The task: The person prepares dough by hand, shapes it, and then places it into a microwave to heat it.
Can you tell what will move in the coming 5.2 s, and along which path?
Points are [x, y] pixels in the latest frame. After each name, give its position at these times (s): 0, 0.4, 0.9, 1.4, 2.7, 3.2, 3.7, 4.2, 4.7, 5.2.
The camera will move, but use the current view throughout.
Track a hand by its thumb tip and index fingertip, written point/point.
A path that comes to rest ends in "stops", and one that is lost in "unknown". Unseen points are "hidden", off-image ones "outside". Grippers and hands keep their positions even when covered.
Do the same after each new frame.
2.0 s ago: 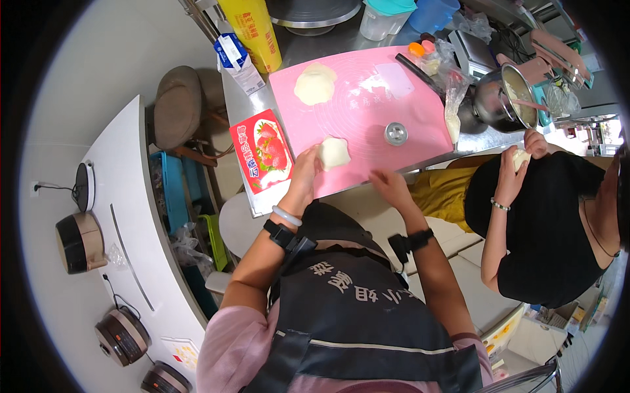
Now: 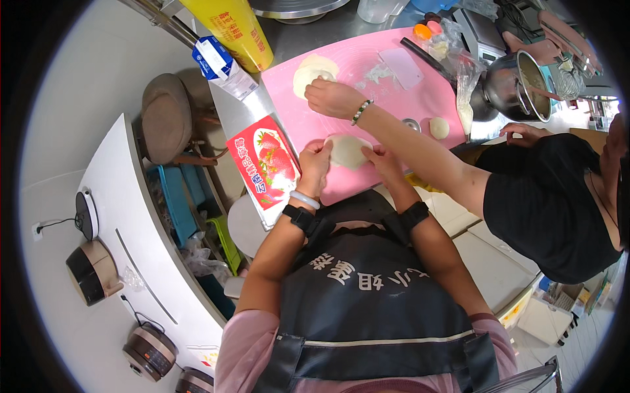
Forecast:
white dough piece: [348, 151] [343, 145] [343, 165] [359, 153] [344, 137] [341, 142] [341, 143] [340, 141] [340, 143] [347, 138]
left hand: [330, 141]/[333, 146] [322, 141]/[329, 146] [323, 133]/[357, 140] [358, 144]/[368, 137] [323, 122]/[338, 128] [315, 121]/[333, 126] [318, 125]/[332, 131] [318, 126]/[331, 132] [316, 125]/[329, 130] [310, 121]/[322, 125]
right hand: [363, 150]/[363, 154] [368, 137]/[364, 140] [346, 155]/[342, 154] [373, 140]/[360, 144] [366, 118]/[355, 127] [361, 122]/[350, 130] [358, 122]/[347, 131] [356, 124]/[350, 128] [357, 124]/[351, 127] [383, 113]/[375, 124]

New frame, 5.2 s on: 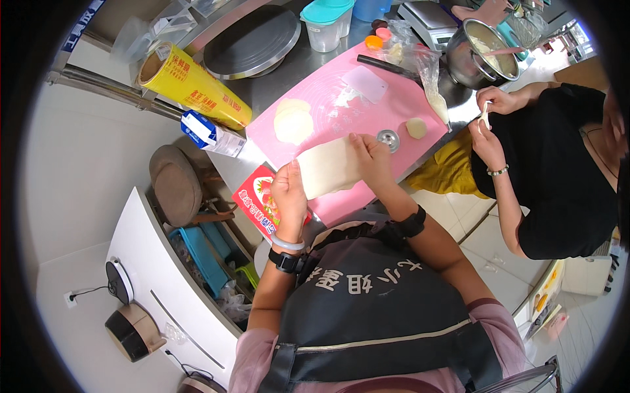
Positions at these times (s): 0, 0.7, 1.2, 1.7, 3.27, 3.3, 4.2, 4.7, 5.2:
white dough piece: [329, 167] [337, 179] [338, 169] [335, 173] [319, 153] [317, 153] [323, 160] [317, 159] [332, 153]
left hand: [292, 162]/[305, 162] [328, 163]/[336, 162] [307, 159]/[316, 165] [301, 158]/[314, 166] [310, 151]/[322, 149] [307, 151]/[319, 149] [308, 148]/[329, 152] [315, 145]/[328, 151] [329, 145]/[345, 156]
right hand: [352, 135]/[351, 146] [329, 153]/[324, 161] [351, 134]/[347, 144] [352, 134]/[347, 142] [329, 151]/[329, 132] [329, 151]/[331, 127] [346, 134]/[334, 136] [317, 176]/[313, 147] [332, 148]/[327, 149]

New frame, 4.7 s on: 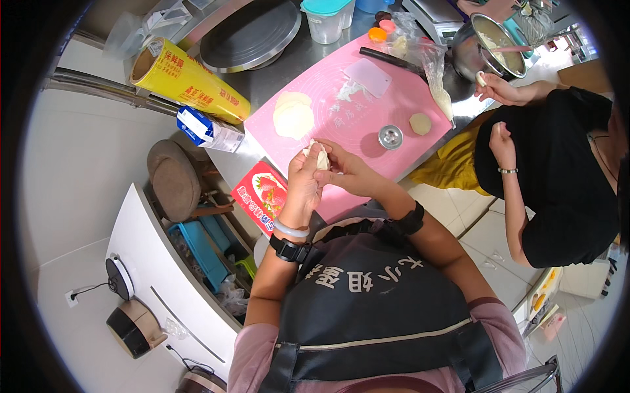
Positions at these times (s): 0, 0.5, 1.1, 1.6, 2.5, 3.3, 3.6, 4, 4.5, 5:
white dough piece: [318, 156] [334, 151] [328, 159] [333, 144] [319, 149] [314, 149] [334, 145] [349, 127] [313, 139] [318, 132]
left hand: [316, 142]/[329, 148] [331, 142]/[347, 154] [318, 158]/[336, 148] [321, 144]/[340, 149] [310, 140]/[332, 144] [311, 143]/[336, 143] [320, 141]/[347, 163] [322, 143]/[334, 146] [304, 136]/[315, 134] [301, 132]/[318, 125]
right hand: [318, 175]/[314, 144] [334, 146]/[329, 146] [328, 162]/[327, 150] [336, 153]/[331, 142] [331, 159]/[325, 132] [326, 163]/[314, 140] [334, 145]/[317, 147] [350, 123]/[349, 109] [312, 150]/[309, 127] [324, 126]/[318, 124]

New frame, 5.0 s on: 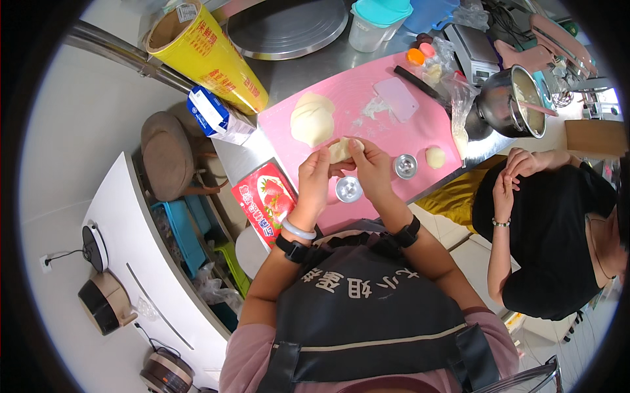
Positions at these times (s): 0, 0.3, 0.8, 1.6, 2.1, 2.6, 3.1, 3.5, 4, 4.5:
white dough piece: [342, 150] [324, 167] hidden hidden [358, 197] hidden hidden hidden hidden [333, 183]
second white dough piece: [510, 178] [510, 178] [510, 178] [510, 178] [510, 178] [427, 200] hidden hidden hidden hidden
left hand: [324, 147]/[342, 142] [316, 146]/[324, 136] [313, 155]/[335, 134] [308, 143]/[335, 129] [349, 161]/[368, 162] [351, 160]/[359, 183] [355, 159]/[394, 157] [325, 156]/[351, 141] [342, 158]/[361, 154] [315, 149]/[328, 178]
right hand: [349, 146]/[342, 141] [322, 178]/[327, 144] [302, 177]/[292, 143] [308, 183]/[305, 137] [380, 222]/[393, 184] [430, 211]/[435, 197] [343, 202]/[353, 162] [334, 193]/[336, 155] [336, 203]/[344, 158] [471, 31]/[466, 34]

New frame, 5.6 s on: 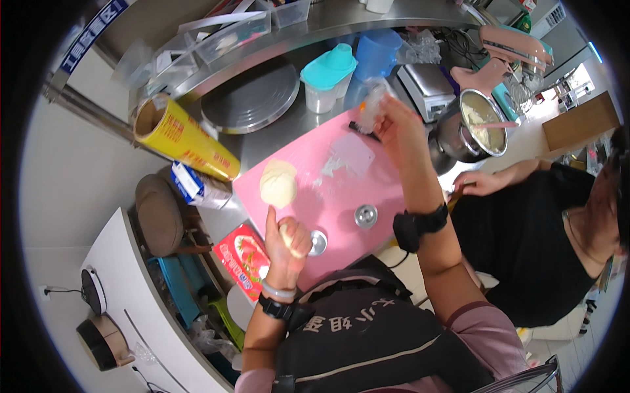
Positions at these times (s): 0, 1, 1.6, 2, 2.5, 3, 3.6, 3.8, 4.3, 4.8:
white dough piece: [288, 236] [364, 304] [413, 325] [432, 328] [447, 336] [448, 338] [438, 346] [435, 348] [440, 330] [439, 330]
clear plastic wrap piece: [372, 106] [391, 289] [434, 320] [455, 319] [461, 339] [452, 345] [439, 361] [439, 357] [450, 336] [458, 332]
left hand: [275, 207]/[287, 235] [381, 291]/[381, 289] [425, 314]/[426, 311] [445, 319]/[442, 322] [461, 329]/[457, 331] [463, 332]/[462, 332] [443, 360]/[441, 358] [444, 354]/[440, 356] [456, 326]/[452, 331] [453, 325]/[449, 329]
right hand: [384, 105]/[382, 96] [411, 284]/[415, 267] [452, 316]/[455, 309] [451, 331]/[458, 325] [461, 348]/[472, 340] [457, 346]/[460, 338] [472, 342]/[467, 346] [468, 339]/[463, 341] [469, 333]/[460, 327] [477, 331]/[472, 328]

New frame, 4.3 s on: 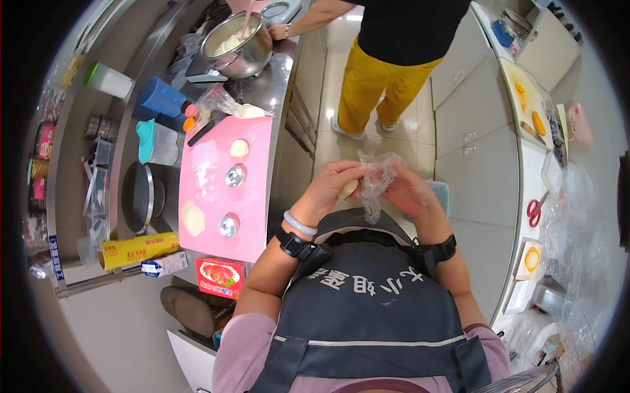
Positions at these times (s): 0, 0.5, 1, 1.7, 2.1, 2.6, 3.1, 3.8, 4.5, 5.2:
white dough piece: [348, 188] [350, 189] [355, 202] [333, 186] [308, 181] [346, 178] [344, 164] [413, 25] outside outside
clear plastic wrap piece: [375, 181] [380, 168] [394, 177] [377, 171] [382, 164] [349, 172] [340, 150] [403, 28] outside outside
left hand: [362, 167]/[371, 175] [357, 170]/[365, 177] [363, 177]/[367, 186] [331, 158]/[341, 166] [304, 154]/[319, 156] [331, 156]/[359, 156] [318, 134]/[351, 147] [386, 28]/[392, 32] outside outside
right hand: [398, 156]/[379, 162] [410, 144]/[397, 147] [414, 145]/[403, 143] [407, 159]/[403, 161] [421, 149]/[408, 145] [334, 211]/[330, 202] [335, 169]/[333, 144] [405, 27]/[406, 21] outside outside

